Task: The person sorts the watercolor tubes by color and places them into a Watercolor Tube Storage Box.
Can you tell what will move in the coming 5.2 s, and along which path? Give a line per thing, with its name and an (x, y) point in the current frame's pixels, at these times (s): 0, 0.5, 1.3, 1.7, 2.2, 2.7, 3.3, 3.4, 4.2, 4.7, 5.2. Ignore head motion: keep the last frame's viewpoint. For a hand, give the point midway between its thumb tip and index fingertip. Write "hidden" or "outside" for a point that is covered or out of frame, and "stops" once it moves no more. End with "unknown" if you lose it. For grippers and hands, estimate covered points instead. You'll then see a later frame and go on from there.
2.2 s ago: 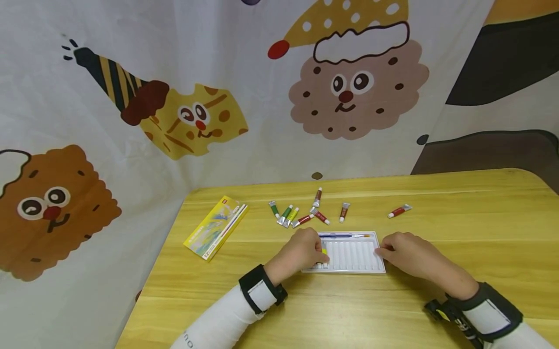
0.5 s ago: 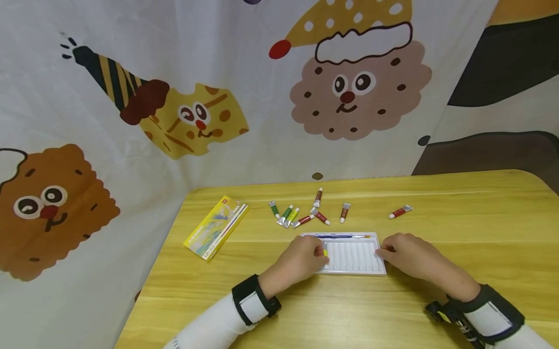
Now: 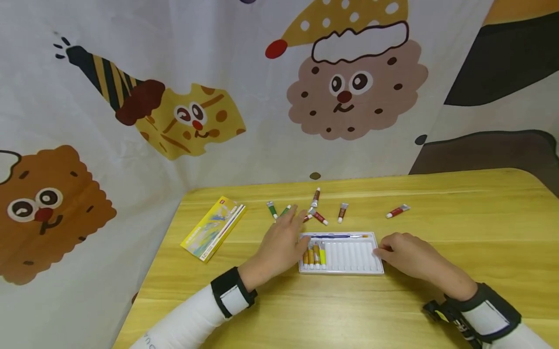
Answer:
lime green paint tube: hidden hidden (292, 221) (292, 219) (310, 244) (328, 260) (328, 258) (328, 258) stops
left hand: (311, 226) (298, 215) (289, 229) (293, 227) (318, 245) (329, 263) (329, 261) (330, 260) (324, 255) (332, 264) (331, 265)

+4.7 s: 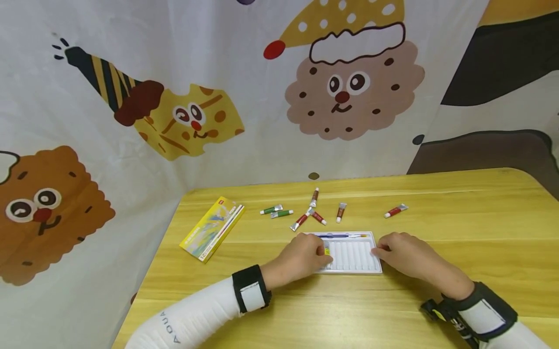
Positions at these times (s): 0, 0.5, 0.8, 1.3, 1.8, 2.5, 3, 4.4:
left hand: (330, 264) (329, 265) (330, 264) (330, 265) (330, 265) (318, 231) (283, 202) (274, 216)

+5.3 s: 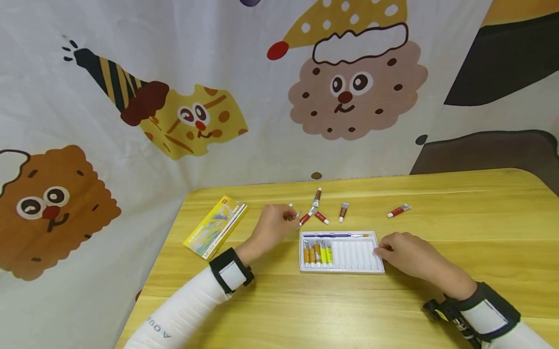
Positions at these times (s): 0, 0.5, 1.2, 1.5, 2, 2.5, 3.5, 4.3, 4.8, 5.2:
green paint tube: (292, 216) (321, 242) (334, 256) stops
left hand: (301, 221) (327, 237) (339, 253) (338, 253) (335, 254) (337, 264) (337, 264) (319, 231) (301, 211) (292, 216)

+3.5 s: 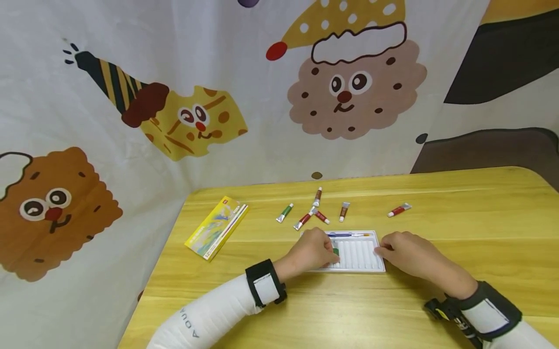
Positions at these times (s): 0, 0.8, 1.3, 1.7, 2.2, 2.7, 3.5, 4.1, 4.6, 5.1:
green paint tube: (286, 212) (286, 212) (286, 211) (287, 210) (287, 214) (287, 210) (323, 234) (340, 253) stops
left hand: (337, 263) (319, 230) (301, 211) (292, 216) (286, 221) (289, 217) (328, 235) (343, 254) stops

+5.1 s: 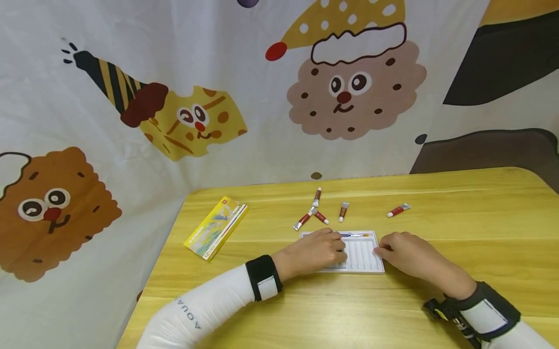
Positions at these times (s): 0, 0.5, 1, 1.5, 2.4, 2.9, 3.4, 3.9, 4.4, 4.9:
left hand: (343, 258) (339, 258) (339, 263) (341, 264) (338, 251) (302, 254) stops
right hand: (384, 257) (382, 257) (382, 257) (383, 257) (383, 257) (382, 257) (383, 257) (384, 257) (383, 258) (397, 229)

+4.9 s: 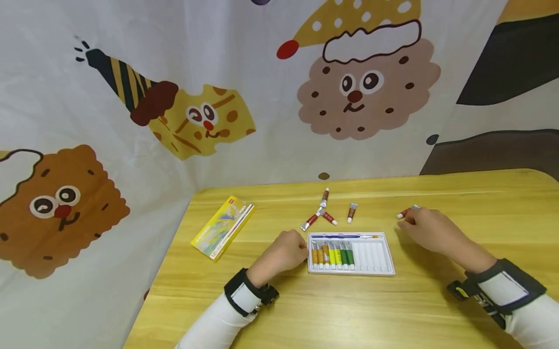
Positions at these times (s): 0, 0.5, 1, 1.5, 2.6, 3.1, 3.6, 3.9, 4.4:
red paint tube: (407, 211) (406, 213) (407, 213) (407, 212) (362, 250) (358, 256) stops
right hand: (408, 230) (414, 214) (412, 219) (410, 218) (363, 255) (359, 261) (360, 262) stops

